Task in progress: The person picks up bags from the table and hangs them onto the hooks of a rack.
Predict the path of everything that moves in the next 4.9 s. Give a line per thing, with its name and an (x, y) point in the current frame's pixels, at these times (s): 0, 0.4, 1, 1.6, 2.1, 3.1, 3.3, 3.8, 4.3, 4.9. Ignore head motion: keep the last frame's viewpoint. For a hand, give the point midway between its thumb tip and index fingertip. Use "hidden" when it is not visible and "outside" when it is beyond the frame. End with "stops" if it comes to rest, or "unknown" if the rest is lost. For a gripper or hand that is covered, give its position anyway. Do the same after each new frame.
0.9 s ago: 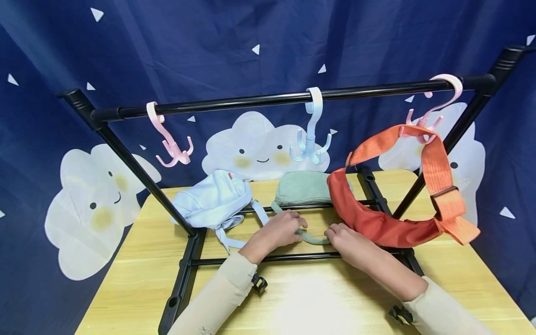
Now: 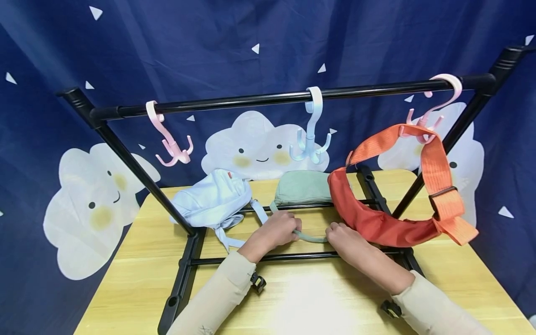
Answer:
left hand: (298, 237) (298, 236) (299, 230) (300, 214) (298, 205) (298, 191) (299, 190) (300, 185) (302, 180) (304, 179)
right hand: (334, 240) (333, 241) (332, 238) (323, 233) (317, 224) (313, 215) (313, 213) (314, 209) (316, 206) (319, 205)

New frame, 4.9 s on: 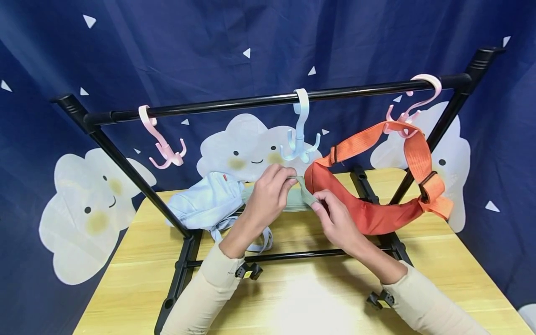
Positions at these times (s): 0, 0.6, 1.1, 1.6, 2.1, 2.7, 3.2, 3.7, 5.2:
green corduroy bag: (293, 198) (296, 200) (295, 201) (296, 203) (300, 233) (306, 230) (308, 227) (307, 220) (303, 208)
left hand: (295, 178) (300, 175) (296, 172) (297, 167) (299, 161) (295, 155) (295, 153) (291, 148) (283, 132)
right hand: (311, 204) (315, 200) (317, 199) (321, 194) (327, 190) (334, 178) (343, 165) (342, 154) (341, 139)

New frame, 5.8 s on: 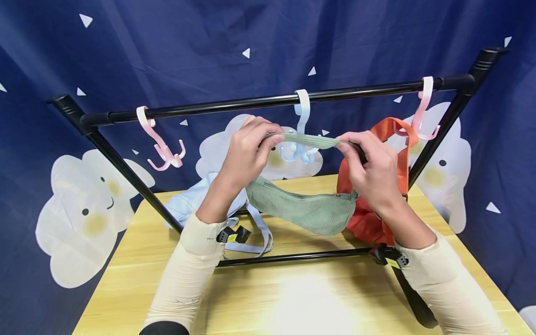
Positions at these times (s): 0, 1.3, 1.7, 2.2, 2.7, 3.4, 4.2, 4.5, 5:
green corduroy bag: (304, 210) (306, 219) (307, 220) (308, 223) (309, 225) stops
left hand: (282, 133) (280, 142) (280, 144) (280, 149) (281, 152) (282, 154) (285, 163) (281, 168) (281, 173)
right hand: (338, 142) (335, 152) (335, 154) (335, 157) (335, 159) (334, 162) (338, 163) (339, 165) (340, 168)

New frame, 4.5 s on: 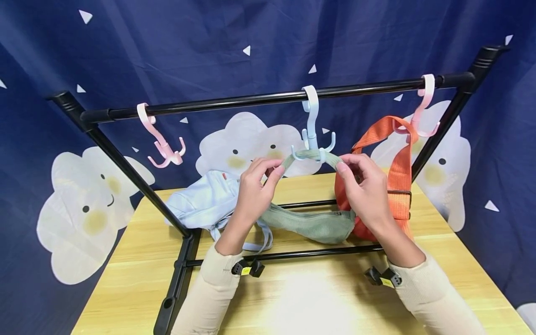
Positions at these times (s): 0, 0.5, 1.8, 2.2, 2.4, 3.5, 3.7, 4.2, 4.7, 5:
left hand: (282, 166) (281, 171) (271, 177) (267, 179) (265, 181) (258, 190) (256, 192) (253, 198) (248, 207) (248, 211)
right hand: (339, 163) (339, 166) (341, 172) (339, 175) (336, 178) (313, 197) (307, 200) (291, 213) (278, 227) (272, 233)

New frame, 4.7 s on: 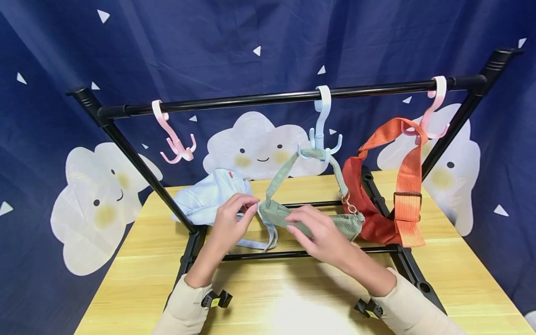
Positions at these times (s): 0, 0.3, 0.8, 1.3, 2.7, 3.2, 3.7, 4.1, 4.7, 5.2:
left hand: (255, 205) (255, 208) (253, 216) (250, 223) (237, 242) (235, 245) (236, 248) (238, 249) (239, 248) (243, 248)
right hand: (285, 225) (279, 231) (274, 237) (272, 240) (267, 245) (261, 242) (262, 245) (264, 242) (266, 243) (268, 244)

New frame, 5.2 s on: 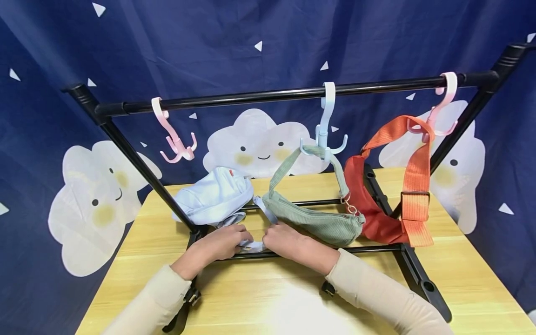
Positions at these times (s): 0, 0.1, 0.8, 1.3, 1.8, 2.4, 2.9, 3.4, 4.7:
left hand: (244, 247) (247, 247) (257, 244) (254, 248) (249, 246) (245, 247) (241, 243) (238, 238) (224, 224)
right hand: (270, 244) (270, 243) (268, 239) (266, 238) (261, 237) (255, 237) (251, 236) (250, 228) (239, 217)

